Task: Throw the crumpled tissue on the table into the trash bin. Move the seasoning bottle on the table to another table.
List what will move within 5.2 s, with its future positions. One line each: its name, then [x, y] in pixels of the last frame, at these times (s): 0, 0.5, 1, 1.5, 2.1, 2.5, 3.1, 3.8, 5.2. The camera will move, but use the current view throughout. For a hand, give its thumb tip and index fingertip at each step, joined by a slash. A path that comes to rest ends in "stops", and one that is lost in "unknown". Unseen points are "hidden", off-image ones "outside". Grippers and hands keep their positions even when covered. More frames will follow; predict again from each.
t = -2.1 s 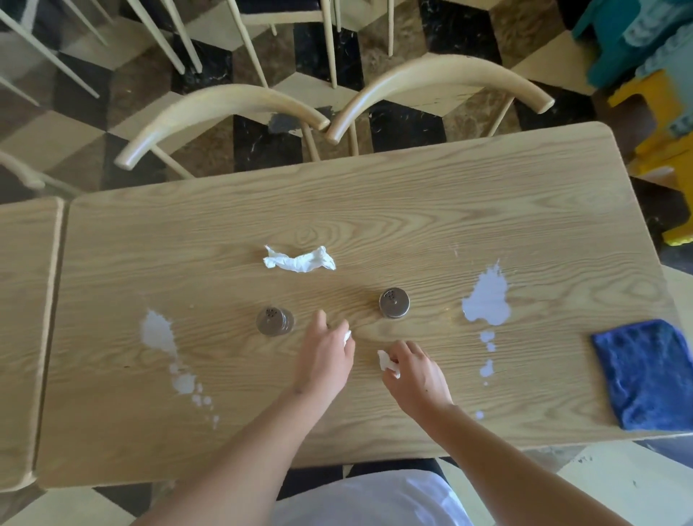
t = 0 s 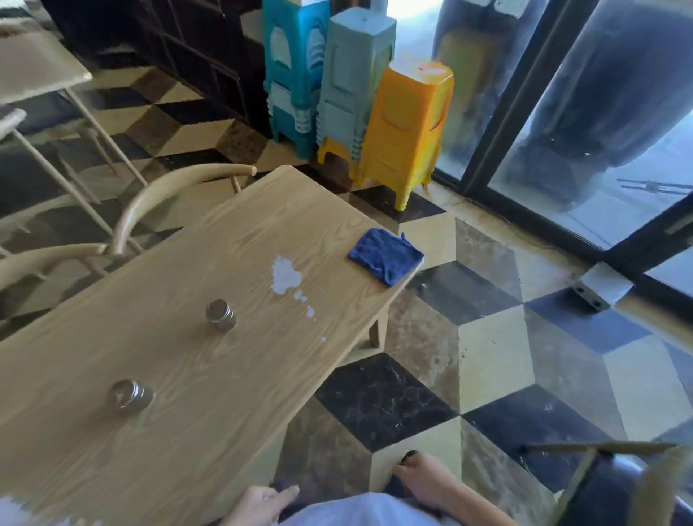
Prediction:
long crumpled white tissue: hidden hidden hidden hidden hidden [423, 207] [402, 186] hidden hidden
small crumpled white tissue: hidden hidden hidden hidden hidden [463, 203] [410, 185] hidden hidden
left hand: [301, 504]/[283, 524] [374, 440]/[378, 442] [453, 355]/[440, 344] [451, 280]/[451, 284] [449, 226]/[444, 231] [427, 210]/[416, 209] [411, 186]/[397, 192] [423, 221]/[424, 226] [528, 424]/[533, 419]
right hand: [402, 466]/[405, 479] [544, 479]/[552, 505] [559, 446]/[552, 458] [533, 308]/[542, 324] [500, 199]/[504, 218] [466, 200]/[467, 202] [421, 187]/[414, 183] [477, 210]/[477, 214] [489, 310]/[492, 313]

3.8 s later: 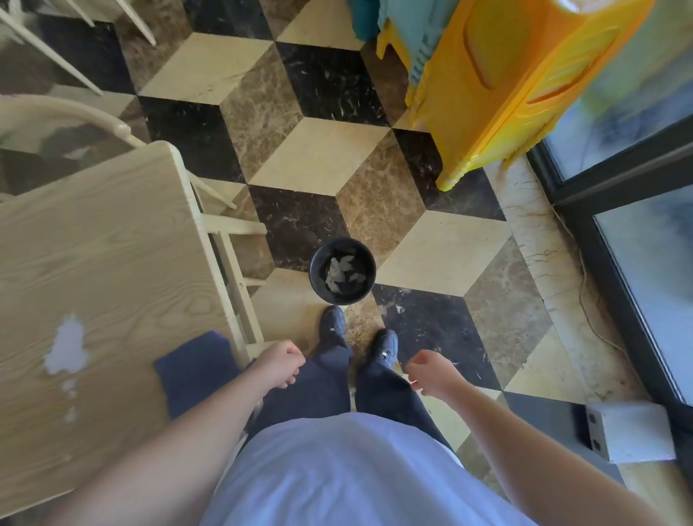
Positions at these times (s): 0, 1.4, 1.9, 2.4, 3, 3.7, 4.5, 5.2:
left hand: [298, 358]/[302, 361] outside unknown
right hand: [413, 372]/[411, 376] outside unknown

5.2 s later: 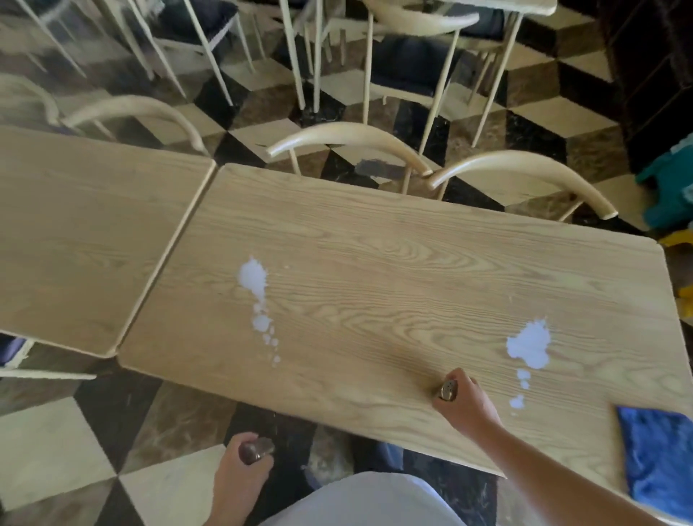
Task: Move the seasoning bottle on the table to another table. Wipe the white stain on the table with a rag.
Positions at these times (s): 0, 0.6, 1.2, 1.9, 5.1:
metal-lidded seasoning shaker: [256, 450] outside outside outside hidden
metal-lidded seasoning shaker: [448, 389] [261, 472] [132, 431] [66, 301] hidden
left hand: [270, 468]/[260, 446] outside outside outside unknown
right hand: [436, 401]/[444, 385] [242, 498]/[256, 476] [109, 457]/[127, 433] [36, 312]/[61, 299] unknown

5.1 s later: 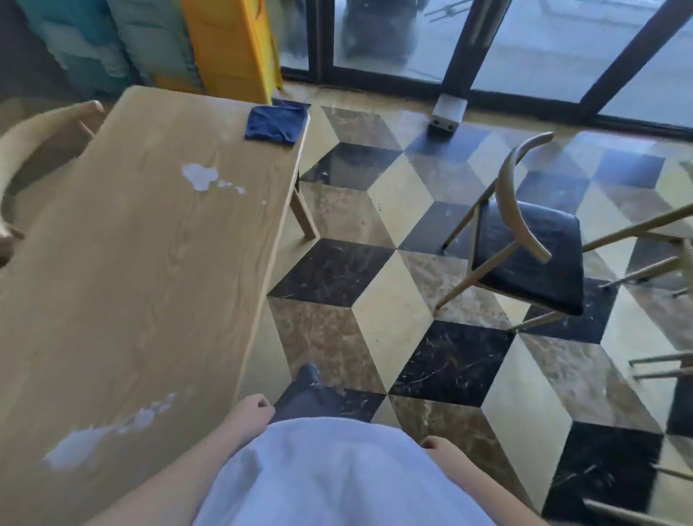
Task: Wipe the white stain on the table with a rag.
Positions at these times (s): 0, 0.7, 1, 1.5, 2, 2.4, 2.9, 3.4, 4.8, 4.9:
blue rag: [276, 123] [276, 123] [276, 123] [276, 123] [276, 123] [276, 123] [264, 124] [141, 152] [142, 162] [130, 175]

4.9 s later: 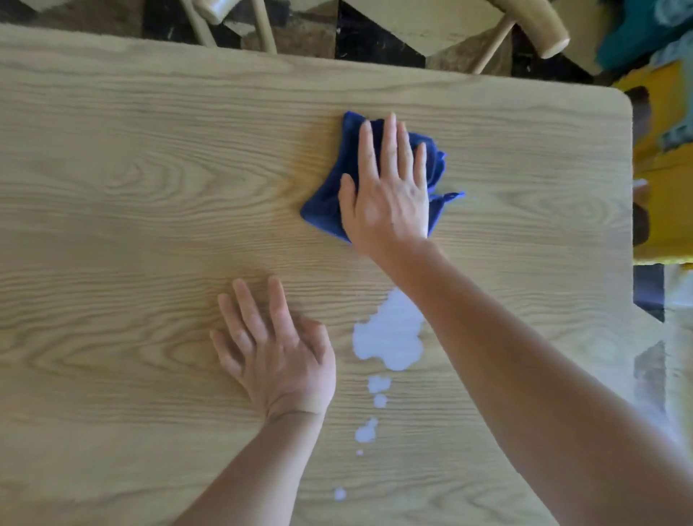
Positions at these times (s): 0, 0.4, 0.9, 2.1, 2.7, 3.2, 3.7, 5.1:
blue rag: [376, 179] [440, 234] [450, 366] [491, 408] [396, 193] [371, 356] [549, 340] [479, 384]
left hand: [302, 326]/[268, 284] [299, 324]/[269, 285] [299, 327]/[267, 284] [292, 326]/[267, 285] [289, 321]/[269, 282] [234, 436]/[216, 387] [233, 451]/[209, 400] [232, 451]/[210, 397]
right hand: [353, 177]/[376, 130] [418, 242]/[427, 195] [420, 371]/[429, 323] [464, 410]/[467, 364] [364, 199]/[380, 152] [346, 385]/[340, 330] [524, 344]/[564, 311] [462, 413]/[449, 360]

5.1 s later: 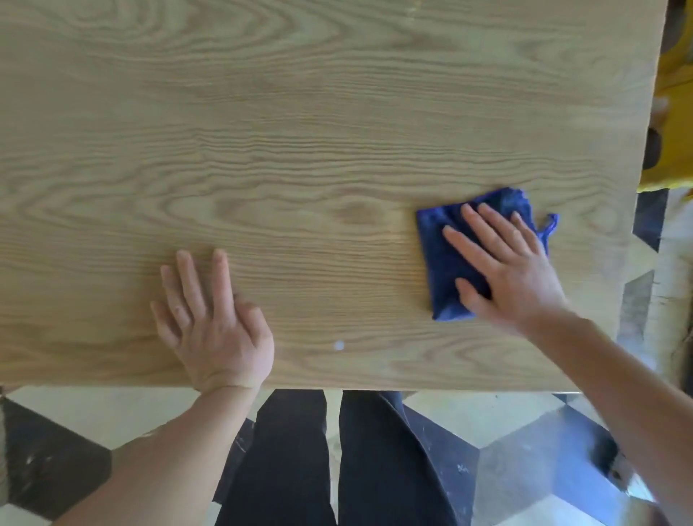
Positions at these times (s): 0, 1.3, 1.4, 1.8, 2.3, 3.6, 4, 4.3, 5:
blue rag: [479, 253] [460, 206] [449, 159] [336, 233] [351, 302] outside outside outside outside
left hand: [237, 306]/[212, 254] [238, 304]/[210, 256] [239, 304]/[209, 256] [238, 305]/[213, 256] [202, 329]/[191, 281] outside outside outside outside
right hand: [460, 278]/[450, 227] [431, 225]/[440, 169] [416, 176]/[441, 121] [307, 259]/[312, 205] [321, 325]/[321, 274] outside outside outside outside/[1, 9]

